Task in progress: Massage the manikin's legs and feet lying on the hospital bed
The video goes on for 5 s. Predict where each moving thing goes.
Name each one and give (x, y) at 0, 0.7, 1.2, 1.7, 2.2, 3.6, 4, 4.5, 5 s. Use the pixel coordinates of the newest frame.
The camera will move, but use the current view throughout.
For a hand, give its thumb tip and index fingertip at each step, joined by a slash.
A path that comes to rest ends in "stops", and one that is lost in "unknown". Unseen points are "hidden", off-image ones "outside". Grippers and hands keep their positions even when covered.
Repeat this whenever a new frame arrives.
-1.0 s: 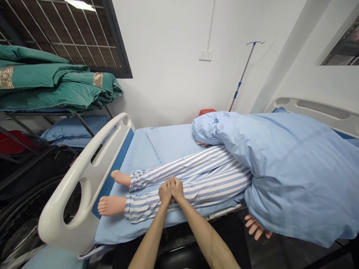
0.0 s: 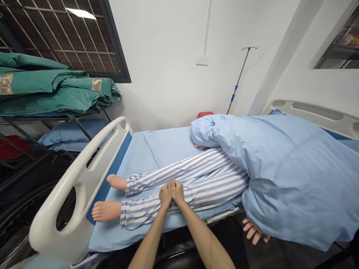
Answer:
right hand: (172, 178)/(172, 188) (177, 180)/(178, 189) (178, 177)/(177, 185) (183, 178)/(182, 186) (184, 175)/(185, 182) (194, 177)/(193, 185) (198, 174)/(197, 183) (197, 175)/(198, 184) (202, 172)/(202, 182)

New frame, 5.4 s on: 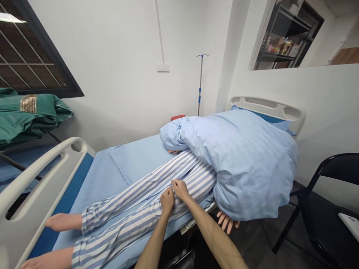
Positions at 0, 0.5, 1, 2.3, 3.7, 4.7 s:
left hand: (170, 188)/(174, 195) (178, 178)/(180, 185) unknown
right hand: (172, 180)/(174, 189) (180, 175)/(179, 183) (178, 181)/(178, 185) (188, 173)/(186, 178) (191, 168)/(190, 175) (194, 167)/(192, 174)

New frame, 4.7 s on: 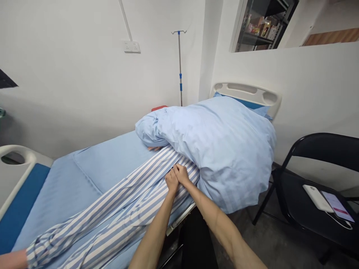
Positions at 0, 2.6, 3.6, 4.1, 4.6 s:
left hand: (172, 170)/(177, 175) (148, 182)/(152, 193) (67, 265)/(74, 259) (37, 268)/outside outside/(72, 259)

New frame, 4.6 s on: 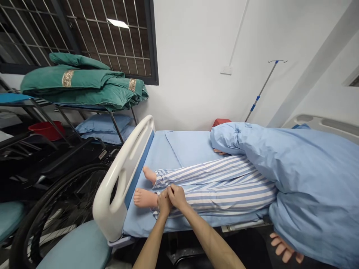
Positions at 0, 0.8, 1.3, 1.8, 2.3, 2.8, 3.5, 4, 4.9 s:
left hand: (168, 193)/(170, 192) (172, 186)/(174, 189) (173, 195)/(176, 197) (174, 186)/(176, 191) (174, 188)/(177, 199) (181, 185)/(183, 194) (186, 176)/(186, 186) (186, 185)/(188, 188) (193, 181)/(197, 188)
right hand: (170, 188)/(169, 195) (176, 183)/(173, 192) (177, 185)/(175, 191) (178, 183)/(175, 190) (179, 187)/(178, 192) (184, 181)/(182, 188) (188, 179)/(185, 188) (188, 182)/(188, 187) (195, 181)/(194, 186)

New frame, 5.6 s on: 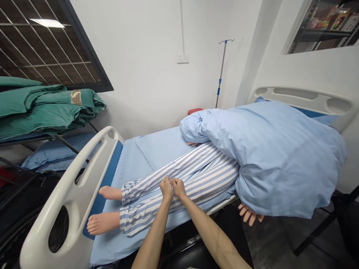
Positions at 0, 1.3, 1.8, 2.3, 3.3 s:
right hand: (173, 178)/(171, 186) (181, 174)/(181, 180) (187, 174)/(191, 178) (190, 170)/(191, 176) (196, 170)/(195, 174)

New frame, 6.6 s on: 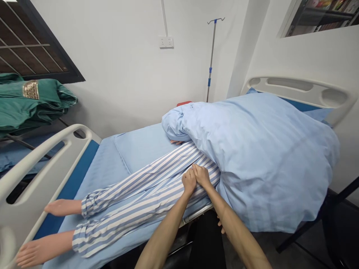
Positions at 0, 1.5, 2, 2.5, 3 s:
left hand: (191, 171)/(195, 176) (117, 202)/(122, 208) (113, 207)/(118, 212) (98, 214)/(103, 219) (102, 216)/(107, 218)

